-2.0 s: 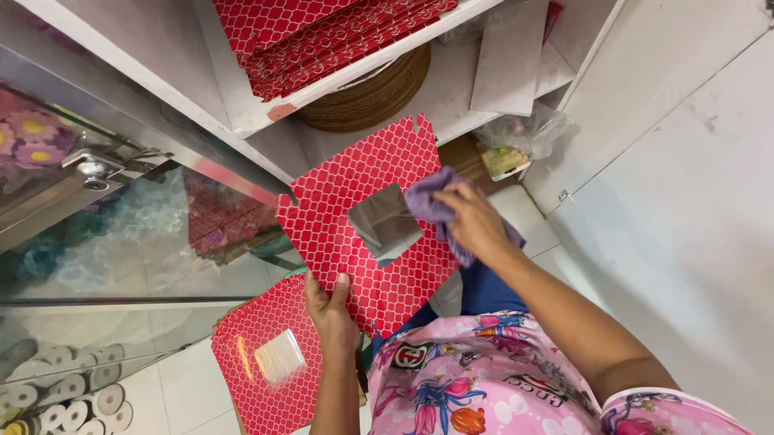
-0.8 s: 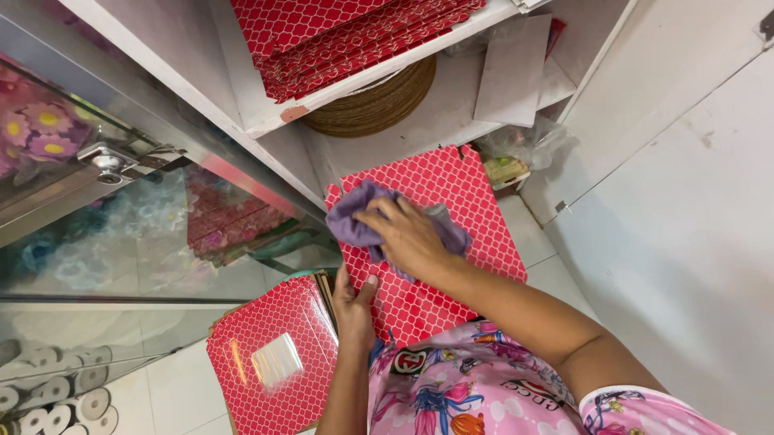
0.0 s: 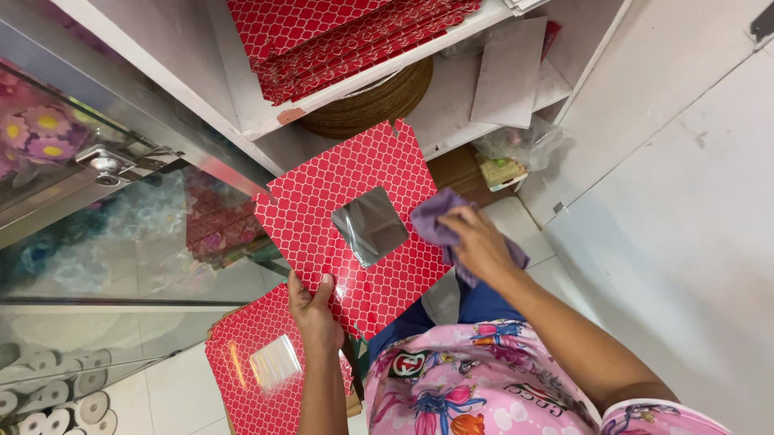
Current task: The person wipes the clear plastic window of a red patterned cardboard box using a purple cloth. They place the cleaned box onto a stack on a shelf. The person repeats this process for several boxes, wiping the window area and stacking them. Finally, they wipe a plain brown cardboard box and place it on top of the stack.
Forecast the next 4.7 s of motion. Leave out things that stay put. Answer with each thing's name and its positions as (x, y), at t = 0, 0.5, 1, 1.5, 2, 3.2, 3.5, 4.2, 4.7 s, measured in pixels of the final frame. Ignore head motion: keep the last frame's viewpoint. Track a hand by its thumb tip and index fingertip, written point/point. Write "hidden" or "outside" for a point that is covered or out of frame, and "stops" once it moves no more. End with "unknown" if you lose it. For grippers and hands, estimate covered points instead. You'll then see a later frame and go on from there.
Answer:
purple cloth: (447, 222) (389, 198) (455, 99) outside outside (361, 151) (347, 267) (338, 301) (332, 303)
red patterned flat box with window: (368, 226) (428, 245) (377, 172) outside outside (345, 19) stops
red patterned flat box with window: (273, 364) (273, 364) (273, 364) (273, 364) (273, 364) (273, 364) (236, 375) (247, 384) (190, 424)
left hand: (324, 277)/(298, 258) (379, 276)/(365, 250) (301, 224)/(274, 185) (232, 6)/outside outside (223, 308)/(182, 297) (249, 373)/(201, 379) (234, 410)/(214, 414) (204, 427)/(178, 410)
right hand: (457, 245)/(437, 221) (413, 221)/(378, 196) (479, 129)/(446, 92) (448, 8)/outside outside (375, 158)/(355, 140) (345, 267)/(332, 247) (335, 302)/(322, 283) (341, 302)/(317, 281)

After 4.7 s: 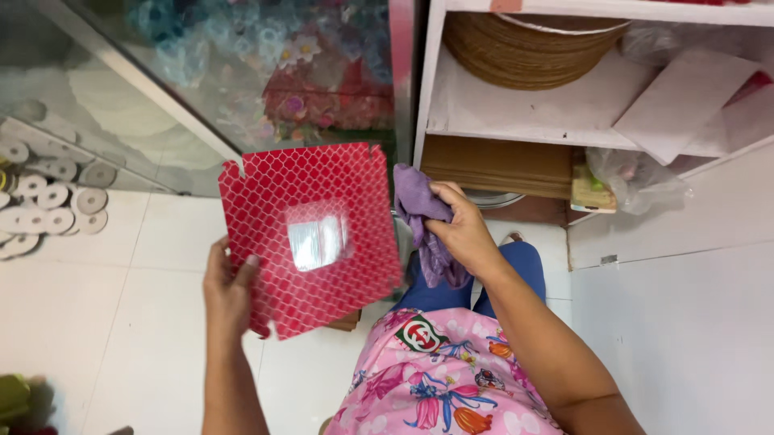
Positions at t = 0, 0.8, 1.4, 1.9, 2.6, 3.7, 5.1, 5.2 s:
purple cloth: (421, 217) (430, 189) (537, 158) (455, 202) (518, 134) (545, 84) (503, 180) (515, 190)
red patterned flat box with window: (314, 239) (532, 190) (544, 174) (549, 155) (626, 118) (655, 119) (656, 96) (652, 94)
left hand: (255, 261)/(237, 233) (417, 227)/(411, 195) (422, 219)/(416, 194) (416, 212)/(407, 186) (433, 179)/(426, 151) (450, 168)/(446, 142) (442, 161)/(437, 133) (441, 160)/(435, 134)
right hand: (429, 222)/(420, 190) (434, 217)/(423, 183) (532, 179)/(538, 146) (463, 233)/(445, 203) (517, 166)/(515, 125) (535, 113)/(540, 79) (515, 213)/(490, 183) (530, 223)/(503, 194)

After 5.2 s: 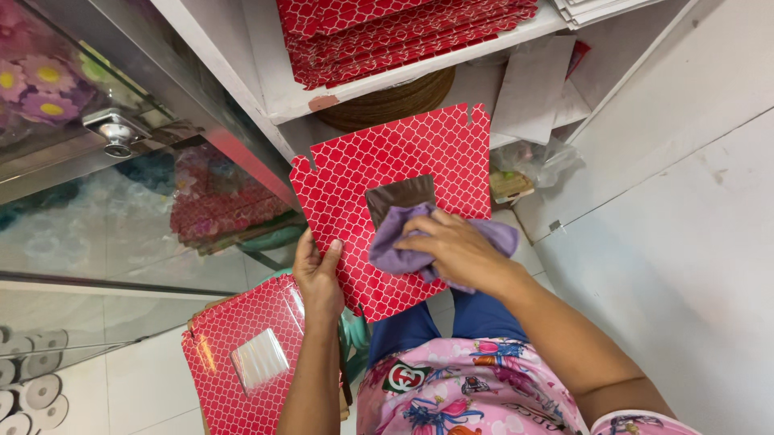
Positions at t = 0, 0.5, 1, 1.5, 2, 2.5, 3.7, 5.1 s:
purple cloth: (411, 239) (436, 182) (407, 246) (434, 183) (385, 276) (495, 177) (436, 125) outside
red patterned flat box with window: (400, 211) (409, 215) (398, 211) (412, 217) (405, 208) (418, 216) (434, 179) outside
left hand: (336, 240)/(320, 219) (345, 243)/(329, 222) (331, 244)/(315, 223) (350, 246)/(332, 224) (339, 245)/(321, 223) (349, 246)/(333, 223) (339, 210)/(318, 172) outside
right hand: (439, 262)/(402, 249) (448, 203)/(424, 179) (433, 260)/(398, 254) (449, 208)/(425, 181) (413, 296)/(376, 287) (503, 201)/(490, 172) (466, 141)/(418, 124) outside

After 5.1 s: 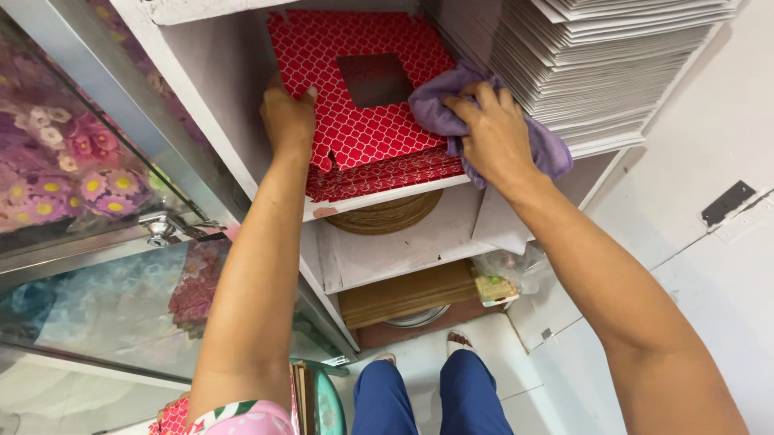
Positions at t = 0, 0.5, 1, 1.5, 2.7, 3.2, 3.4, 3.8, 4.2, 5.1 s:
purple cloth: (460, 106) (456, 109) (457, 112) (466, 104) (455, 300) (449, 311) (449, 313) (454, 314) (453, 317) (408, 312)
red patterned flat box with window: (370, 85) (376, 96) (377, 94) (384, 130) stops
red patterned flat box with window: (173, 418) (173, 418) (173, 418) (173, 418) outside outside outside outside outside (359, 387)
left hand: (311, 88)/(299, 77) (318, 110)/(295, 105) (309, 111)/(303, 114) (338, 239)/(325, 208) outside outside outside outside outside (295, 409)/(284, 381)
right hand: (480, 131)/(447, 97) (467, 135)/(448, 109) (464, 134)/(447, 114) (486, 123)/(460, 101) (463, 305)/(454, 280) (456, 313)/(449, 291) (453, 313)/(448, 291) (458, 317)/(452, 294) (457, 320)/(451, 300) (416, 328)/(409, 295)

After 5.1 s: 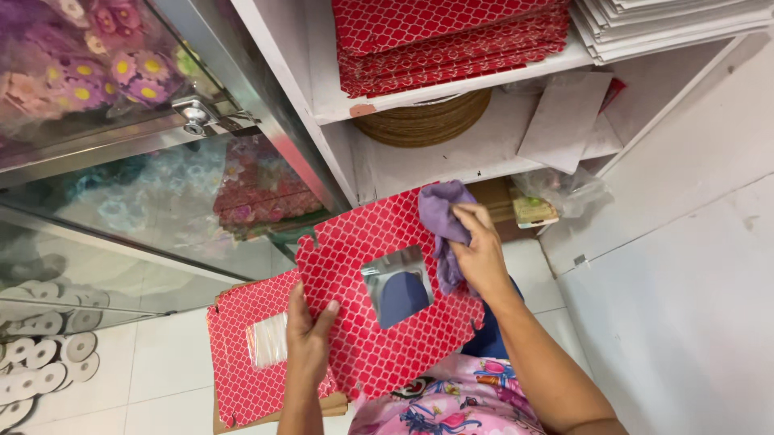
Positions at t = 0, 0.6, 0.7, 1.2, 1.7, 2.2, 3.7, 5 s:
purple cloth: (445, 224) (393, 251) (383, 266) (458, 224) (407, 282) (454, 240) (388, 262) (398, 253)
red patterned flat box with window: (394, 288) (444, 280) (445, 282) (416, 261) (403, 251) (408, 258) (448, 286) (404, 273)
left hand: (333, 303)/(322, 279) (382, 289)/(368, 256) (380, 289)/(373, 265) (361, 280)/(345, 257) (345, 283)/(318, 259) (355, 284)/(330, 257) (387, 296)/(383, 271) (362, 278)/(338, 254)
right hand: (453, 239)/(448, 206) (404, 278)/(383, 242) (402, 287)/(371, 256) (461, 245)/(460, 210) (430, 304)/(396, 287) (464, 261)/(444, 231) (414, 281)/(375, 254) (410, 282)/(385, 246)

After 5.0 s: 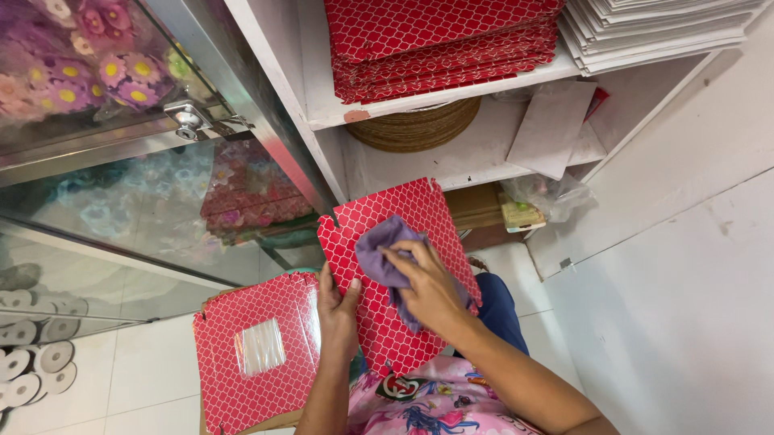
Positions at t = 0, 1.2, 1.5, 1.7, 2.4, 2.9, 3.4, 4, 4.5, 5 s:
purple cloth: (392, 256) (471, 270) (474, 267) (479, 261) (475, 245) (457, 219) (396, 241) (398, 281) (480, 229) (386, 254)
red patterned flat box with window: (399, 275) (409, 307) (408, 306) (406, 290) (396, 263) (429, 276) (435, 276) (415, 254) (426, 261) (447, 272)
left hand: (356, 282)/(332, 257) (355, 301)/(348, 266) (348, 298)/(340, 264) (345, 288)/(334, 258) (344, 292)/(340, 276) (370, 295)/(371, 276) (378, 293)/(378, 277) (364, 281)/(364, 268) (370, 286)/(368, 272) (388, 289)/(388, 270)
right hand: (404, 285)/(379, 249) (467, 269)/(465, 222) (466, 265)/(464, 225) (471, 255)/(473, 215) (472, 238)/(480, 207) (461, 236)/(462, 207) (414, 267)/(381, 236) (423, 311)/(385, 289) (490, 246)/(484, 217) (399, 278)/(367, 252)

